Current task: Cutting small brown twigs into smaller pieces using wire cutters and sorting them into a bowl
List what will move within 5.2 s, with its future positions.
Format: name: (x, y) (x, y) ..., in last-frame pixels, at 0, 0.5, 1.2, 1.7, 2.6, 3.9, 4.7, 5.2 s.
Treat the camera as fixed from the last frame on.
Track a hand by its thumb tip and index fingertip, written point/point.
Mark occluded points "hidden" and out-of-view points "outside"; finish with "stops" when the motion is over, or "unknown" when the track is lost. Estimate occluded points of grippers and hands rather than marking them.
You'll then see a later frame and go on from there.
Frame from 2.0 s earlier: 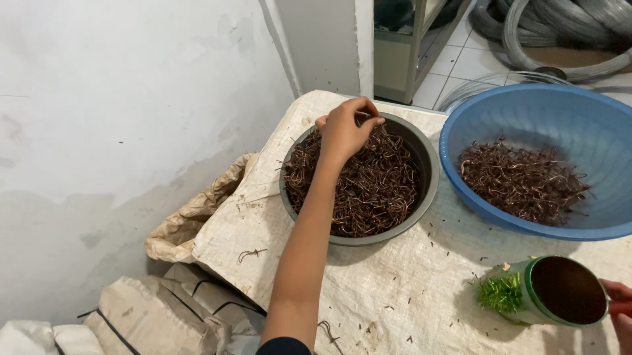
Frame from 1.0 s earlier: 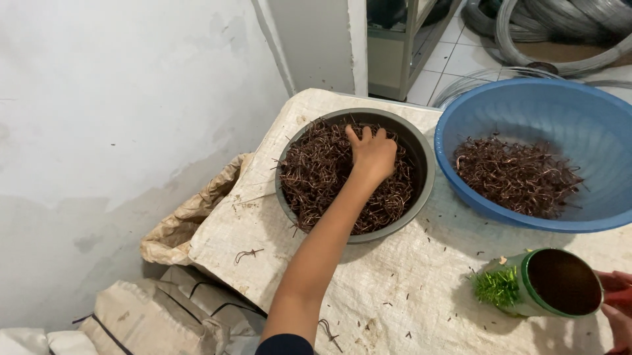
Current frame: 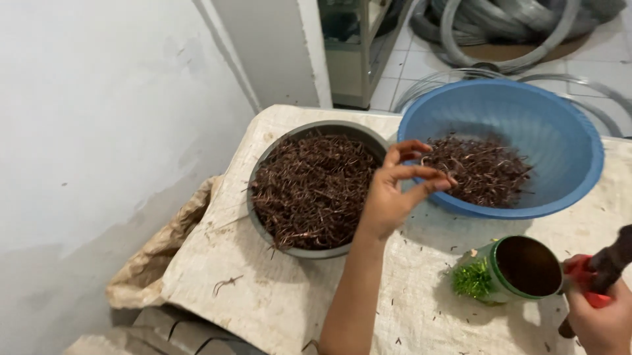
red-handled wire cutters: (603, 270) (589, 212) (567, 205) (545, 193) (504, 178) hidden (556, 249) (550, 259)
small brown twig: (440, 171) (509, 188) (496, 192) (484, 185) hidden hidden hidden hidden
left hand: (445, 187)/(442, 177) (508, 212)/(511, 205) (500, 207)/(503, 208) (490, 199)/(495, 200) (460, 180)/(461, 172) (450, 149)/(451, 132) (347, 162)/(352, 160) (349, 154)/(351, 158)
right hand: (567, 276)/(572, 264) (622, 250)/outside (603, 239)/(604, 184) (587, 212)/(584, 184) (530, 207)/(548, 197) unknown

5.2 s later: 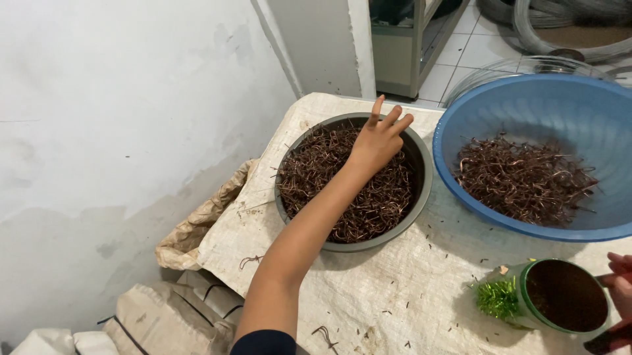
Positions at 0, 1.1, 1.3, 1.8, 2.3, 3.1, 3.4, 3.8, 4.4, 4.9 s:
red-handled wire cutters: (612, 282) (626, 278) (629, 277) (631, 280) outside outside (612, 256) (584, 250) (616, 213) (631, 206)
small brown twig: hidden hidden hidden hidden (434, 142) (475, 167) (480, 181) (499, 187) (514, 168) (550, 189)
left hand: (385, 145)/(387, 149) (378, 134)/(377, 118) (382, 134)/(381, 121) (380, 141)/(384, 130) (430, 133)/(432, 124) (469, 166)/(474, 145) (454, 172)/(485, 157) (458, 172)/(500, 163) (503, 203)/(496, 164) (527, 193)/(540, 200)
right hand: (587, 346)/(592, 278) (608, 271)/(619, 253) (614, 271)/(624, 253) (615, 277)/(626, 257) (601, 281)/(618, 253) outside (606, 292)/(603, 282) (591, 288)/(572, 279) outside outside

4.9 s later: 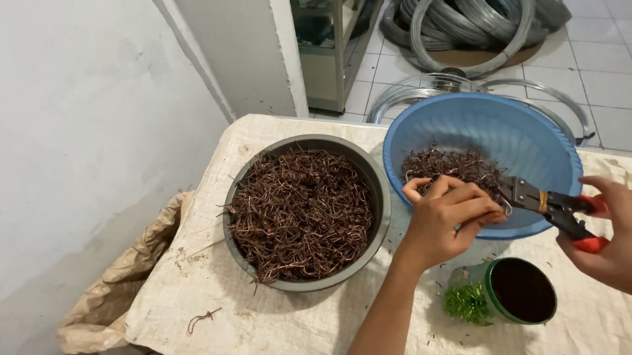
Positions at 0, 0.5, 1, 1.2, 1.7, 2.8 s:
red-handled wire cutters: (551, 205) (557, 199) (554, 195) (545, 194) (593, 189) (585, 281)
left hand: (488, 211)/(500, 216) (490, 214)/(505, 215) (479, 210)/(495, 214) (480, 210)/(492, 218) (492, 212)/(483, 207) (367, 201)/(357, 193)
right hand: (563, 238)/(580, 180) (582, 228)/(591, 190) (576, 218)/(593, 203) (574, 213)/(591, 206) (586, 212)/(616, 190) (558, 266)/(549, 257)

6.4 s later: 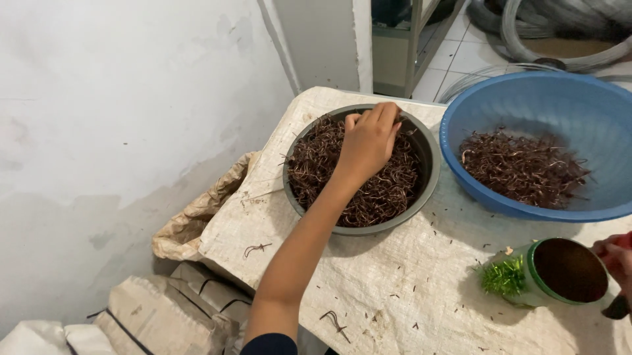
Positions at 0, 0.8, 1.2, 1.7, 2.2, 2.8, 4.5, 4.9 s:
red-handled wire cutters: (621, 271) outside outside outside (615, 177) (612, 173) hidden hidden
small brown twig: hidden (563, 182) (546, 178) (532, 170) (531, 159) (543, 164) hidden hidden
left hand: (397, 126)/(397, 120) (552, 184)/(558, 176) (539, 176)/(541, 174) (522, 169)/(524, 164) (518, 161)/(519, 156) (527, 167)/(528, 163) (440, 145)/(437, 139) (379, 163)/(385, 157)
right hand: (600, 247)/(600, 253) (607, 260)/(601, 251) (625, 249)/outside (627, 228)/outside (597, 205)/outside (601, 191)/outside unknown

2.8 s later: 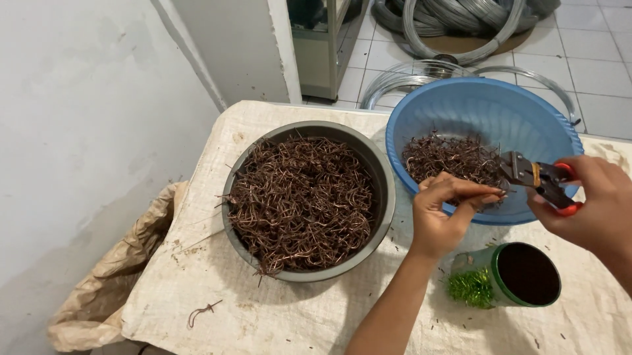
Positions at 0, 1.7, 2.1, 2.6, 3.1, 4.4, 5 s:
red-handled wire cutters: (541, 177) hidden hidden hidden (580, 222) (535, 205) (539, 200)
small brown twig: hidden hidden hidden (351, 146) (442, 174) (492, 194) (491, 180)
left hand: (489, 195)/(493, 193) (390, 167)/(385, 160) (329, 191)/(334, 183) (346, 149)/(342, 148) (438, 176)/(427, 174) (487, 191)/(476, 195) (486, 189)/(481, 172)

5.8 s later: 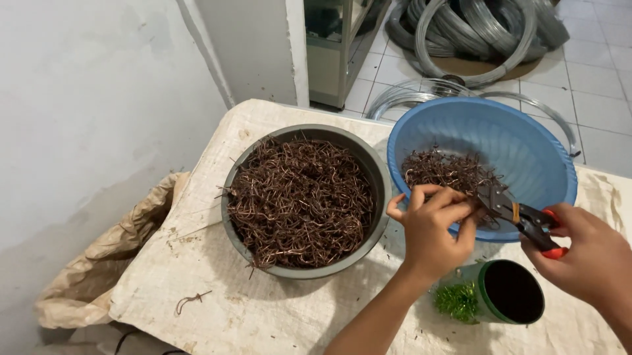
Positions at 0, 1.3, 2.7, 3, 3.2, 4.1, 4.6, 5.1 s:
red-handled wire cutters: (520, 216) (498, 197) hidden hidden hidden (514, 226) (495, 217) (495, 212)
small brown twig: (476, 205) (459, 200) hidden hidden hidden hidden hidden hidden
left hand: (474, 215)/(481, 213) (463, 207)/(460, 214) (377, 171)/(376, 155) (329, 165)/(340, 163) (344, 155)/(345, 154) (461, 194)/(451, 189) (451, 186)/(447, 191) (446, 184)/(441, 192)
right hand: (527, 241)/(541, 223) (526, 220)/(540, 206) unknown

